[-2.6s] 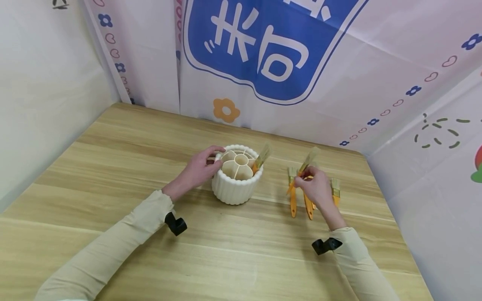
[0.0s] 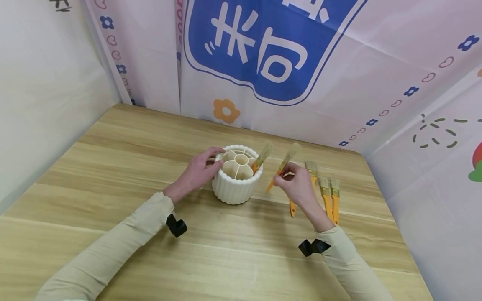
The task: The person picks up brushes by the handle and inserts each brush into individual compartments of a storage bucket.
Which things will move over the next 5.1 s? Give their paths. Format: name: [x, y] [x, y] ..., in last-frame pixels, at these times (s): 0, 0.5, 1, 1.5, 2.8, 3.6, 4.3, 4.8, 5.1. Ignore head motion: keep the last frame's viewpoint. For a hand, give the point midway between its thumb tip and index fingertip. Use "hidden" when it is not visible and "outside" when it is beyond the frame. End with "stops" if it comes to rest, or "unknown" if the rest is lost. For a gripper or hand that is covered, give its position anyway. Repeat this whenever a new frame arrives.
orange-handled paintbrush: [282, 167] [275, 165] [267, 161] [266, 156] [248, 161] [246, 169] stops
right hand: [269, 177] [263, 177] [255, 170] [255, 165] [239, 174] [239, 177] [262, 179] [308, 184] [325, 190]

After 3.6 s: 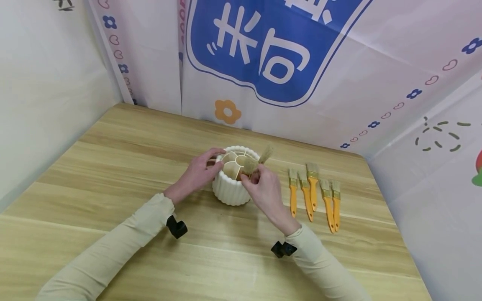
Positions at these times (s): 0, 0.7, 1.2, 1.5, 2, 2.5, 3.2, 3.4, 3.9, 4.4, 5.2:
left hand: [219, 157] [219, 157] [220, 157] [221, 158] [220, 158] [220, 158] [220, 157] [218, 157] [217, 164] [220, 175] [221, 168]
right hand: [240, 178] [263, 180] [309, 186] [326, 192] [334, 194] [332, 198] [330, 204] stops

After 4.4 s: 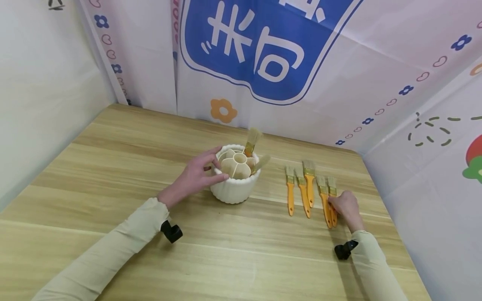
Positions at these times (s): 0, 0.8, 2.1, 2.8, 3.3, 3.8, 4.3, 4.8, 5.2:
orange-handled paintbrush: [333, 200] [332, 198] [331, 196] [340, 189] [336, 178] [325, 177] [314, 178] [304, 175] [297, 174]
left hand: [217, 174] [218, 167] [219, 161] stops
right hand: [324, 202] [324, 203] [326, 202] [337, 192] [329, 184] [318, 183] [305, 183] [295, 182] [288, 182]

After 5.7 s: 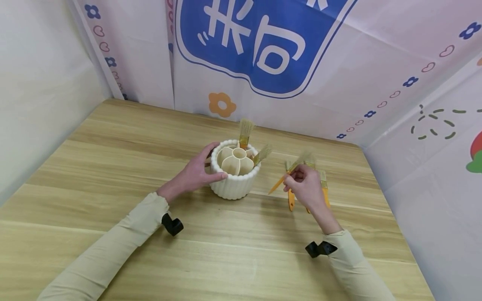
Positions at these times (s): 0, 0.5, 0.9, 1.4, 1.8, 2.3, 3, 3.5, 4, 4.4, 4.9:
orange-handled paintbrush: [288, 173] [284, 168] [284, 161] [285, 155] [280, 153] [269, 157] [258, 163] [256, 162] [252, 160] [250, 159] [245, 162]
right hand: [278, 176] [272, 174] [271, 168] [271, 161] [265, 161] [257, 162] [248, 166] [246, 164] [244, 167] stops

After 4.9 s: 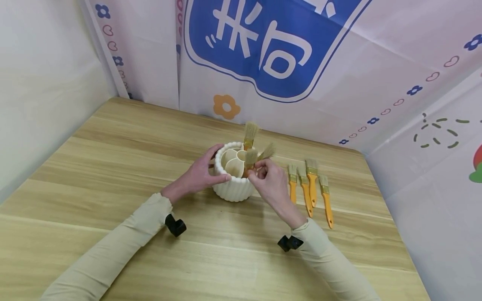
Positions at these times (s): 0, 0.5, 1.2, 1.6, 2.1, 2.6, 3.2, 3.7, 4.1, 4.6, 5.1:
right hand: [246, 170] [255, 174] [278, 181] [289, 183] [301, 186] [316, 188] [321, 192] [325, 195] [320, 202] stops

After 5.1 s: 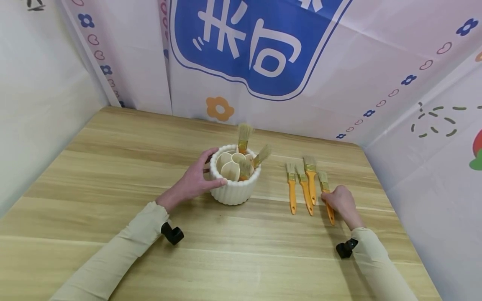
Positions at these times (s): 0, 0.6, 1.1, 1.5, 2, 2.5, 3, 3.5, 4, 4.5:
orange-handled paintbrush: [327, 197] [332, 200] [332, 199] [331, 199] [329, 201] [328, 201] [331, 196] [335, 192] [335, 186] [327, 183]
right hand: [321, 199] [320, 199] [320, 199] [320, 199] [320, 199] [320, 199] [323, 199] [324, 190] [323, 183] [314, 181]

